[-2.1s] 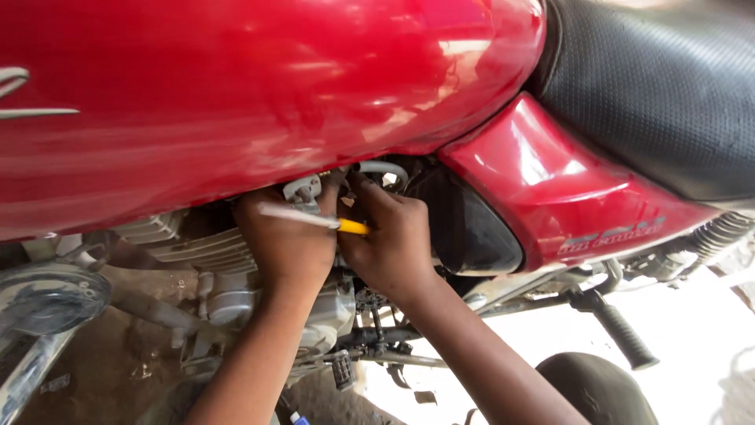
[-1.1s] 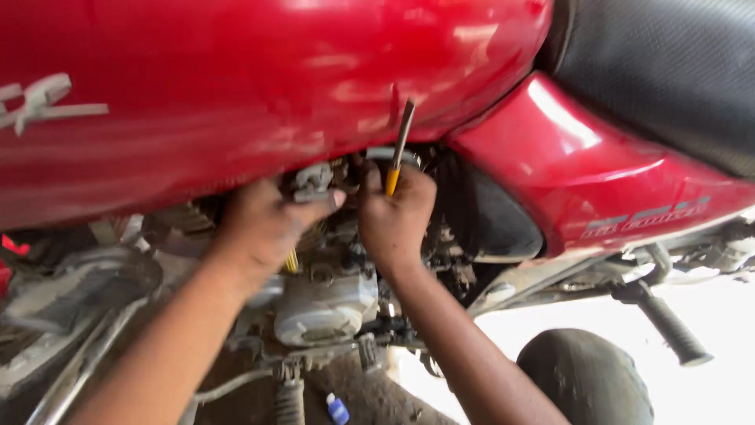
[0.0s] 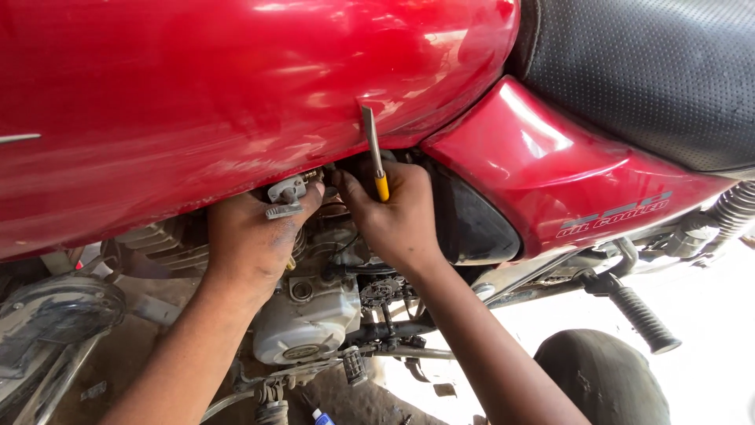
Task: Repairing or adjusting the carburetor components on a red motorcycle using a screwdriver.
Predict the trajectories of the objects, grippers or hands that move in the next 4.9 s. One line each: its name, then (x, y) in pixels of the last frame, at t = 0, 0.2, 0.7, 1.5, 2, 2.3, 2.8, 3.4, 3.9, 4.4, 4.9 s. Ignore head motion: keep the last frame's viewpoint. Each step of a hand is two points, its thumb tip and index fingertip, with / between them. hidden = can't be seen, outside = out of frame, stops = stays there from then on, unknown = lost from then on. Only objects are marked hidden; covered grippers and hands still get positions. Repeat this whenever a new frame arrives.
flathead screwdriver with green handle and yellow sleeve: (382, 188) (384, 187) (369, 197) (371, 197) (364, 200) (357, 201) (351, 206) (370, 208) (403, 240) (421, 239) (394, 247)
left hand: (322, 190)/(314, 167) (323, 194)/(310, 170) (340, 213)/(314, 183) (291, 203)/(303, 179) (328, 184)/(337, 171) (327, 185)/(324, 165) (322, 185)/(315, 159) (313, 194)/(309, 172) (309, 193)/(312, 157) (315, 189)/(311, 157) (310, 189)/(312, 141)
right hand: (338, 171)/(338, 179) (342, 173)/(343, 175) (356, 188)/(348, 176) (363, 183)/(358, 182) (353, 190)/(349, 180) (347, 191)/(347, 175) (350, 202)/(352, 175) (349, 200)/(357, 183) (355, 241)/(359, 195) (377, 249)/(355, 179) (354, 255)/(361, 184)

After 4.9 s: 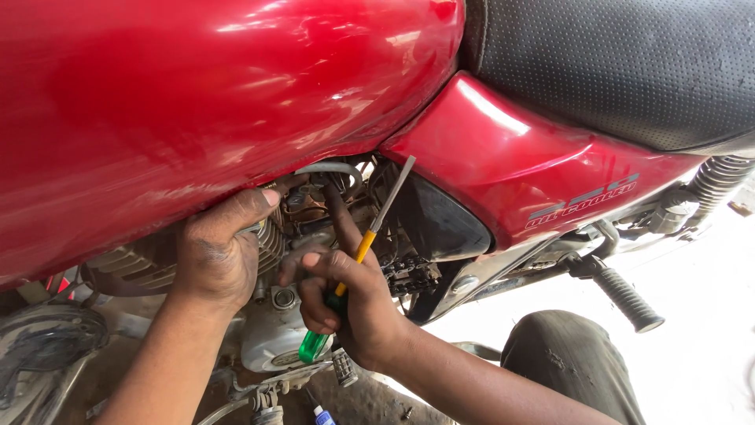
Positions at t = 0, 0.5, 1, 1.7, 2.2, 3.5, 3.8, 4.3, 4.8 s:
flathead screwdriver with green handle and yellow sleeve: (363, 248) (318, 259) (321, 267) (322, 269) (310, 268) (329, 253) (342, 234) (349, 233) (352, 233)
left hand: (265, 198)/(265, 151) (268, 203)/(272, 152) (265, 204)/(268, 143) (260, 200)/(258, 150) (262, 201)/(247, 134) (222, 219)/(240, 152) (214, 228)/(231, 174) (180, 164)/(242, 156) (174, 164)/(230, 141)
right hand: (318, 260)/(328, 188) (278, 280)/(330, 189) (278, 287)/(323, 185) (282, 292)/(324, 182) (284, 301)/(311, 187) (292, 272)/(338, 184) (303, 248)/(304, 204) (299, 244)/(319, 180) (306, 243)/(333, 168)

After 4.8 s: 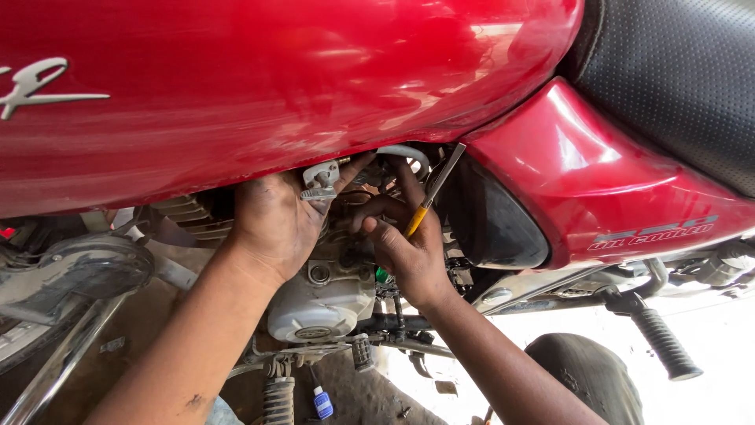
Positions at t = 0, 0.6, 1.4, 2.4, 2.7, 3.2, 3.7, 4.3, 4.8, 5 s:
flathead screwdriver with green handle and yellow sleeve: (415, 221) (436, 219) (460, 195) (459, 195) (465, 194) (455, 190) (457, 190) (444, 191) (426, 197) (390, 189)
left hand: (279, 121)/(328, 108) (265, 124)/(311, 108) (276, 128)/(318, 113) (287, 136)/(319, 115) (278, 137)/(327, 115) (286, 133)/(330, 122) (280, 131)/(329, 118) (283, 140)/(317, 122) (271, 134)/(305, 118) (263, 138)/(293, 120)
right hand: (372, 222)/(404, 154) (390, 219)/(382, 156) (416, 200)/(391, 166) (423, 204)/(397, 181) (435, 194)/(401, 176) (435, 193)/(391, 170) (443, 193)/(385, 159) (402, 213)/(373, 178) (375, 189)/(363, 161) (370, 160)/(372, 144)

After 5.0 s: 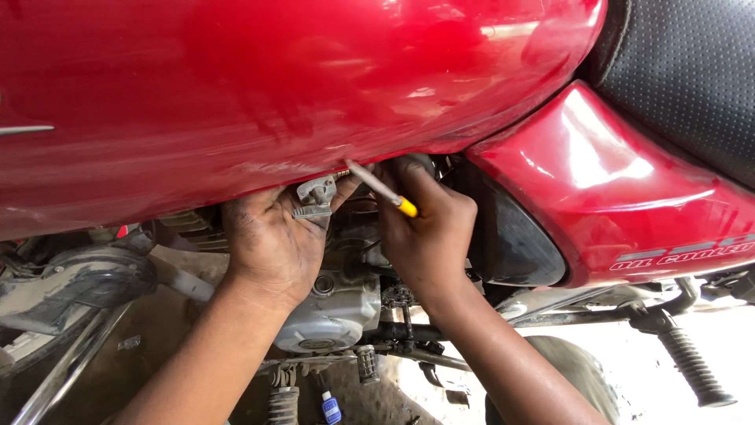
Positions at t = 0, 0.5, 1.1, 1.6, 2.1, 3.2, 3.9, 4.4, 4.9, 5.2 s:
flathead screwdriver with green handle and yellow sleeve: (407, 208) (404, 191) (395, 190) (408, 187) (400, 191) (425, 193) (414, 179) (413, 180) (409, 177) (396, 175)
left hand: (278, 154)/(310, 135) (264, 160)/(307, 141) (347, 171)/(332, 168) (366, 157)/(346, 153) (349, 155)/(341, 161) (355, 152)/(348, 161) (364, 156)/(347, 157) (374, 171)/(355, 155) (359, 174)/(338, 160) (344, 161)/(327, 168)
right hand: (387, 177)/(390, 161) (380, 173)/(382, 175) (379, 176)/(379, 171) (386, 167)/(383, 168) (379, 164)/(383, 144) (397, 161)/(401, 161) (390, 157)/(397, 139) (397, 166)/(397, 142) (384, 163)/(388, 142) (376, 164)/(379, 150)

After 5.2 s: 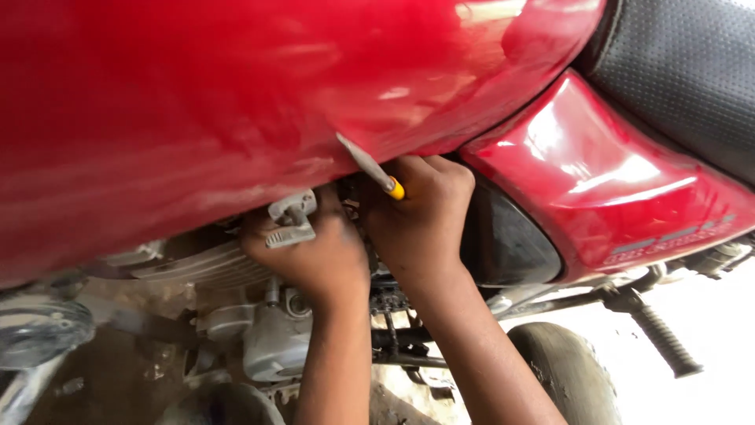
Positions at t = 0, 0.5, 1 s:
flathead screwdriver with green handle and yellow sleeve: (396, 190) (417, 228) (398, 239)
right hand: (370, 178)/(373, 161) (374, 198)/(377, 173) (388, 222)/(374, 162)

